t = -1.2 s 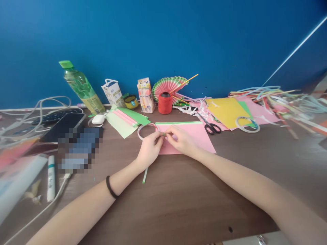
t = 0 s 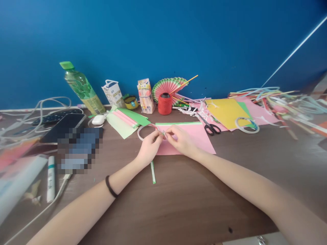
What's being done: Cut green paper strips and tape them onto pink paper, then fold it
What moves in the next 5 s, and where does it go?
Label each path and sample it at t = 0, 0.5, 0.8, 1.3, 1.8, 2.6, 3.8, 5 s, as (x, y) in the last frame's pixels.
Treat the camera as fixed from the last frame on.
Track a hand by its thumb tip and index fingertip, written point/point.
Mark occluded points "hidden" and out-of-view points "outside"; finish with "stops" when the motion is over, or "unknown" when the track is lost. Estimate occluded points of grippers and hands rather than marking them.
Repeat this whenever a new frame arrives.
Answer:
green paper strip: (152, 167) (151, 162) (153, 163) (148, 163) (148, 161) (148, 162) (165, 123) (159, 131)
left hand: (162, 136)/(163, 141) (161, 132)/(162, 138) (159, 130)/(162, 139) (160, 131)/(162, 139) (160, 130)/(163, 137) (160, 130)/(162, 135) (164, 134)/(164, 137) (162, 139)/(168, 138)
right hand: (168, 135)/(167, 138) (195, 110)/(193, 111) (208, 106)/(206, 111) (208, 108)/(208, 110) (184, 115)/(182, 114) (165, 138)/(158, 128) (167, 134)/(163, 134) (168, 136)/(166, 138)

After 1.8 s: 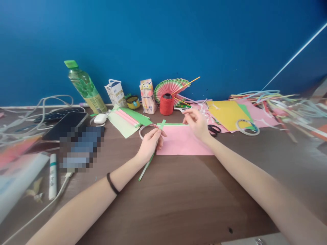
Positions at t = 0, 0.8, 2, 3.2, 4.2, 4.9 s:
green paper strip: (150, 161) (150, 161) (167, 123) (161, 130) stops
left hand: (162, 130)/(165, 137) (162, 129)/(164, 135) (166, 134)/(166, 137) (164, 139)/(169, 138) stops
right hand: (186, 116)/(184, 115) (167, 138)/(161, 128) (169, 134)/(165, 134) (170, 136)/(168, 138) stops

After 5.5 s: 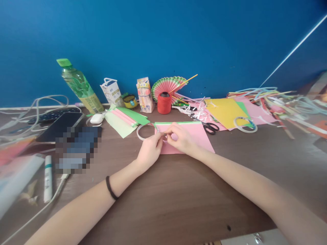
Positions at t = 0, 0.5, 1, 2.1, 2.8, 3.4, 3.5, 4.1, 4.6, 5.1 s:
green paper strip: (158, 129) (161, 130) (163, 127) (164, 127) (172, 125) (179, 120) (179, 120) (175, 121) (173, 121) (172, 128)
left hand: (161, 139)/(166, 137) (161, 137)/(166, 137) (159, 134)/(163, 135) (164, 133)/(167, 136) (164, 135)/(165, 138) (162, 134)/(163, 138) (161, 134)/(162, 138) (153, 131)/(157, 130) (160, 133)/(162, 135) (161, 135)/(162, 139)
right hand: (168, 135)/(167, 138) (170, 130)/(169, 134) (203, 105)/(203, 108) (163, 135)/(160, 139) (170, 128)/(163, 128) (168, 131)/(167, 134) (168, 131)/(167, 134) (170, 130)/(170, 134) (168, 132)/(169, 136) (165, 133)/(168, 139)

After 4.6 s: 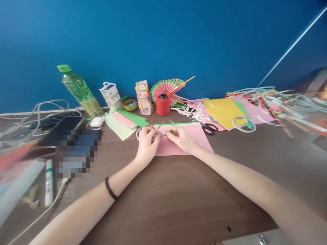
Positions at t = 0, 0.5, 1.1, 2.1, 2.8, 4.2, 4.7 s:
green paper strip: (172, 123) (171, 129) (169, 130) (168, 131) (166, 132) (173, 114) (203, 102)
pink paper sheet with green edge: (192, 136) (192, 136) (192, 136) (192, 136) (192, 136) (192, 136) (181, 141)
left hand: (159, 135)/(161, 137) (160, 137)/(161, 140) (161, 138)/(161, 143) (160, 139)/(161, 144) (159, 140)/(160, 145) (154, 135)/(156, 141) (167, 151)/(163, 137)
right hand: (167, 134)/(168, 138) (164, 135)/(167, 141) (164, 135)/(168, 143) (163, 135)/(168, 143) (162, 135)/(167, 143) (174, 118)/(169, 122) (197, 101)/(193, 107)

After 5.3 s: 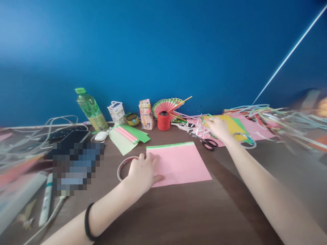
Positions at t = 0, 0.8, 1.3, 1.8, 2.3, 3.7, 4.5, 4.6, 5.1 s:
green paper strip: (207, 117) (198, 117) (193, 122) (177, 147) (170, 150) (177, 155) (179, 163) (179, 164) (177, 167)
pink paper sheet with green edge: (176, 164) (175, 154) stops
left hand: (162, 175)/(158, 158) (161, 163)/(156, 146) (150, 149)/(149, 139) (150, 140)/(155, 141) (164, 151)/(167, 169) (155, 158)/(154, 159) (155, 165)/(152, 167) (156, 165)/(150, 169) (152, 167)/(149, 170)
right hand: (207, 120)/(206, 127) (197, 125)/(190, 126) (193, 131)/(185, 133) (185, 152)/(175, 155) (181, 154)/(169, 155) (192, 158)/(194, 155) (198, 163)/(199, 163) (197, 164)/(198, 164) (194, 167)/(195, 165)

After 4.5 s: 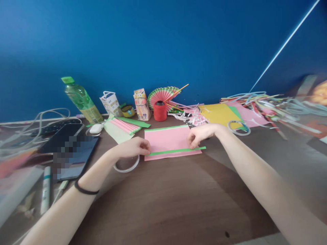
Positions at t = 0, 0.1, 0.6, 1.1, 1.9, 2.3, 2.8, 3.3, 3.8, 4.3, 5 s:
left hand: (150, 154)/(148, 157) (151, 154)/(146, 158) (148, 156)/(145, 160) (146, 156)/(143, 158) stops
right hand: (192, 150)/(193, 151) (192, 151)/(193, 151) (189, 154)/(190, 153) (189, 154)/(188, 154) (189, 154)/(188, 154) (188, 155)/(188, 154) (188, 155)/(189, 154) (188, 155)/(189, 154) (187, 157)/(190, 154) (189, 156)/(191, 152) (191, 158)/(195, 148)

